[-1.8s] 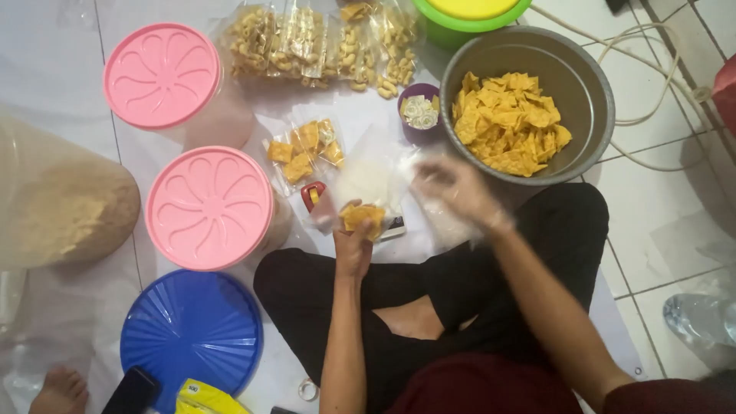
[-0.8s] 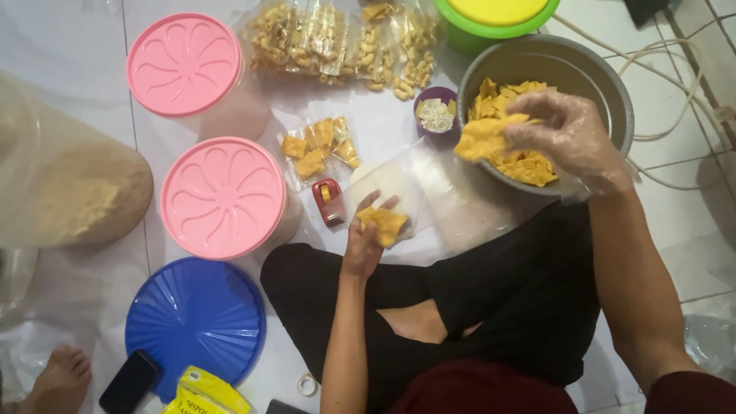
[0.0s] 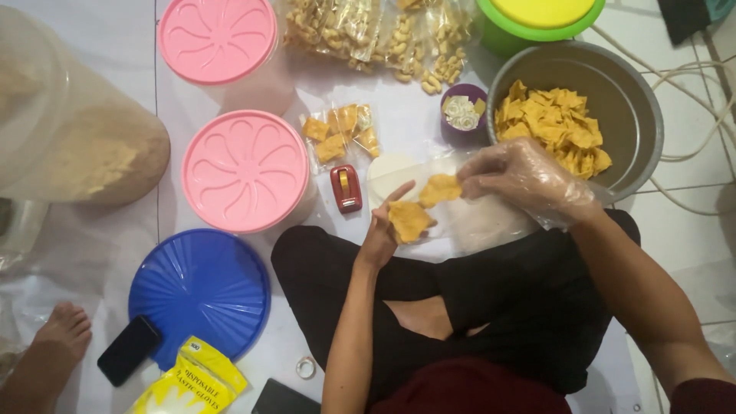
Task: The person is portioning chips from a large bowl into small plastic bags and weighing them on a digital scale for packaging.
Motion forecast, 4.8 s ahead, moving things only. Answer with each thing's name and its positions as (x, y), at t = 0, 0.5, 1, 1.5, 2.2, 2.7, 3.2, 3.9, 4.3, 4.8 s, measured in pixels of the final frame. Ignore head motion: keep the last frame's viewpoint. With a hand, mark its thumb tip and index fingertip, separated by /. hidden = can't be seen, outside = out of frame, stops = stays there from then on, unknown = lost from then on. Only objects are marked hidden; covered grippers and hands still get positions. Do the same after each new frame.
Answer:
small clear plastic bag of chips: (416, 214) (414, 207) (391, 199) (402, 190) (398, 182) (398, 182) (398, 182) (405, 182) (428, 202) (434, 210)
large yellow chip: (440, 190) (400, 193) (382, 195) (397, 177) hidden hidden hidden hidden hidden hidden
left hand: (366, 209)/(409, 182) (397, 214)/(406, 194) (396, 204)/(387, 178) (398, 187)/(374, 178) (371, 177)/(359, 163) (352, 182)/(344, 175) (355, 184)/(349, 177) (357, 187)/(353, 181) (378, 187)/(408, 200) (406, 210)/(415, 199)
right hand: (459, 196)/(458, 180) (450, 208)/(421, 199) (514, 143)/(500, 111) (447, 195)/(458, 186) (422, 253)/(429, 249) (442, 250)/(448, 241) (434, 237)/(435, 208) (432, 193)/(432, 193) (436, 172)/(438, 177) (479, 216)/(482, 212)

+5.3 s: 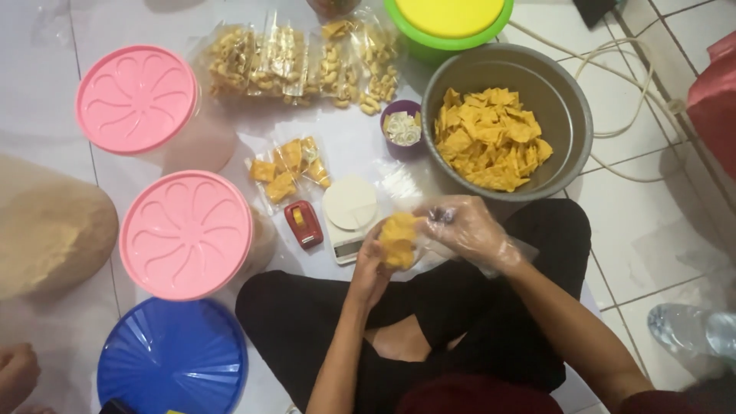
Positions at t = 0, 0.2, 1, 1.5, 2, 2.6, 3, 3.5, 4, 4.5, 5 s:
small clear plastic bag of chips: (408, 237) (401, 238) (372, 231) (374, 229) (382, 226) (370, 211) (364, 204) (358, 214) stops
large yellow chip: (401, 227) (445, 224) hidden hidden hidden hidden hidden hidden hidden hidden hidden
small yellow chip: hidden hidden hidden (491, 143) (393, 209) (354, 204) hidden hidden hidden hidden hidden
left hand: (377, 239)/(387, 219) (365, 239)/(381, 217) (347, 233)/(359, 212) (348, 230)/(360, 209) (347, 232)/(363, 209) (344, 212)/(352, 206) (336, 174)/(325, 166) (301, 200)/(300, 195) stops
right hand: (414, 222)/(416, 216) (465, 209)/(457, 200) (463, 160)/(477, 157) (480, 142)/(486, 133) (413, 205)/(401, 189) (420, 195)/(414, 178) (394, 226)/(400, 218) (411, 263)/(415, 250) (431, 252)/(433, 237) (420, 249)/(423, 221) (400, 243)/(398, 224)

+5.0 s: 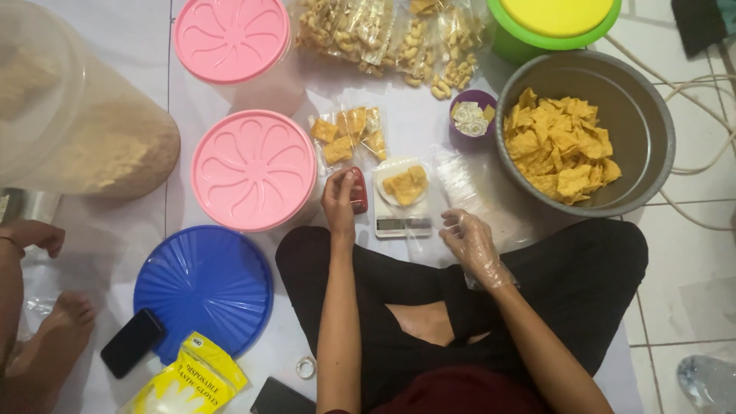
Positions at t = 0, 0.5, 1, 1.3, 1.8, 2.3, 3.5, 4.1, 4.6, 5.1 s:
small clear plastic bag of chips: (407, 198) (407, 198) (407, 198) (412, 195) (422, 256) (398, 241) stops
left hand: (351, 173)/(349, 169) (351, 173)/(349, 169) (351, 173)/(349, 168) (362, 176)/(359, 170) (400, 210)/(419, 223) (398, 212)/(410, 214) (403, 215)/(409, 215) (396, 212)/(407, 215) (401, 215)/(408, 215) (392, 214)/(406, 215)
right hand: (441, 236)/(444, 217) (445, 250)/(461, 214) (434, 246)/(446, 212) (440, 209)/(435, 206) (430, 233)/(427, 231) (507, 171)/(511, 168) (509, 162)/(512, 157) (516, 163)/(522, 161) (527, 165)/(534, 163) (505, 182)/(517, 170)

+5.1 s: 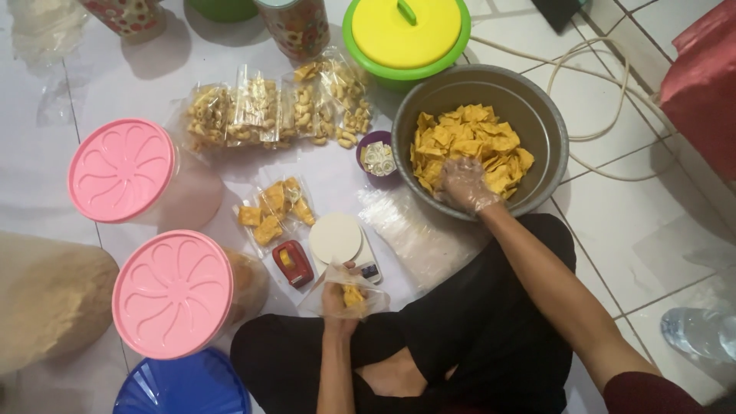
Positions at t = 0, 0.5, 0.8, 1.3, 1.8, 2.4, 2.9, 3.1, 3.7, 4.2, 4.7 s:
small clear plastic bag of chips: (350, 293) (350, 293) (354, 287) (349, 280) (356, 273) (350, 250) (337, 241) (333, 246) (333, 246) (333, 246) (330, 252)
left hand: (335, 268)/(350, 263) (336, 267)/(350, 264) (336, 266)/(349, 261) (324, 257)/(349, 251) (331, 254)/(347, 249) (347, 224)/(340, 230) (302, 218)/(297, 212) (284, 257)/(277, 251) (280, 252)/(273, 250) (284, 252)/(275, 251) (305, 253)/(310, 251)
right hand: (440, 196)/(447, 181) (435, 195)/(451, 186) (454, 189)/(452, 184) (343, 292)/(339, 281) (371, 280)/(371, 276) (378, 251)/(377, 242) (364, 267)/(362, 258) (380, 295)/(369, 286) (406, 287)/(403, 278) (400, 282)/(405, 264) (338, 255)/(335, 260)

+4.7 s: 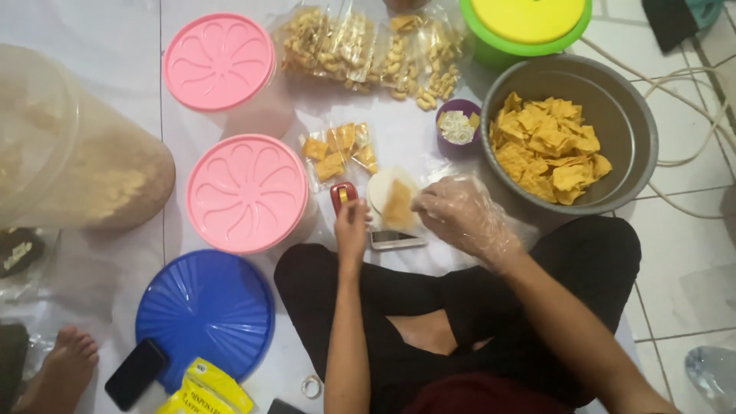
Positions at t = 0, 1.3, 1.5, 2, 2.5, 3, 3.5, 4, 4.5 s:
small clear plastic bag of chips: (400, 204) (397, 232) (396, 233) (396, 223) (394, 220) (396, 222) (398, 223) (395, 212) (395, 213)
small white desiccant packet: hidden hidden hidden (439, 186) (402, 203) (399, 210) (393, 223) (388, 232) (392, 234)
left hand: (362, 202)/(364, 203) (376, 206)/(396, 214) (377, 206)/(396, 214) (365, 205)/(381, 205) (362, 205)/(379, 202) (365, 206)/(380, 206) (365, 206)/(378, 204) (364, 205)/(372, 206) (369, 208)/(372, 209)
right hand: (417, 205)/(415, 207) (459, 137)/(464, 131) (464, 135)/(468, 130) (437, 180)/(433, 175) (406, 204)/(402, 198) (408, 219)/(408, 216) (406, 218)/(404, 214) (444, 224)/(439, 216) (420, 234)/(435, 187)

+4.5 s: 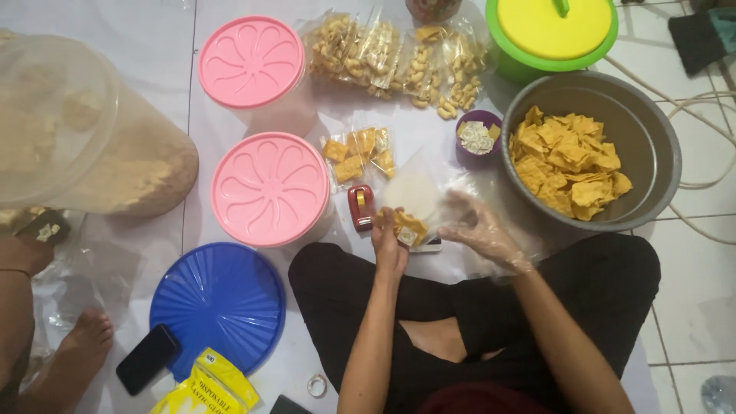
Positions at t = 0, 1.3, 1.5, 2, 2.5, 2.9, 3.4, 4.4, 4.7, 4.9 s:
small clear plastic bag of chips: (411, 216) (439, 261) (442, 261) (436, 259) (437, 252) stops
small white desiccant packet: (406, 236) (451, 278) (454, 279) (448, 273) (448, 271) (448, 269) hidden hidden hidden hidden
left hand: (385, 208)/(388, 210) (425, 233)/(424, 224) (423, 227)/(428, 218) (408, 220)/(421, 225) (426, 227)/(423, 221) (418, 232)/(426, 229) (430, 236)/(422, 232) (437, 243)/(437, 234) (440, 239)/(434, 222) (442, 236)/(437, 227)
right hand: (436, 236)/(452, 191) (461, 229)/(454, 219) (459, 230)/(454, 216) (469, 225)/(457, 229) (459, 237)/(462, 220) (461, 232)/(460, 224) (454, 240)/(455, 218) (453, 245)/(451, 238) (448, 241)/(450, 232) (445, 239)/(448, 226)

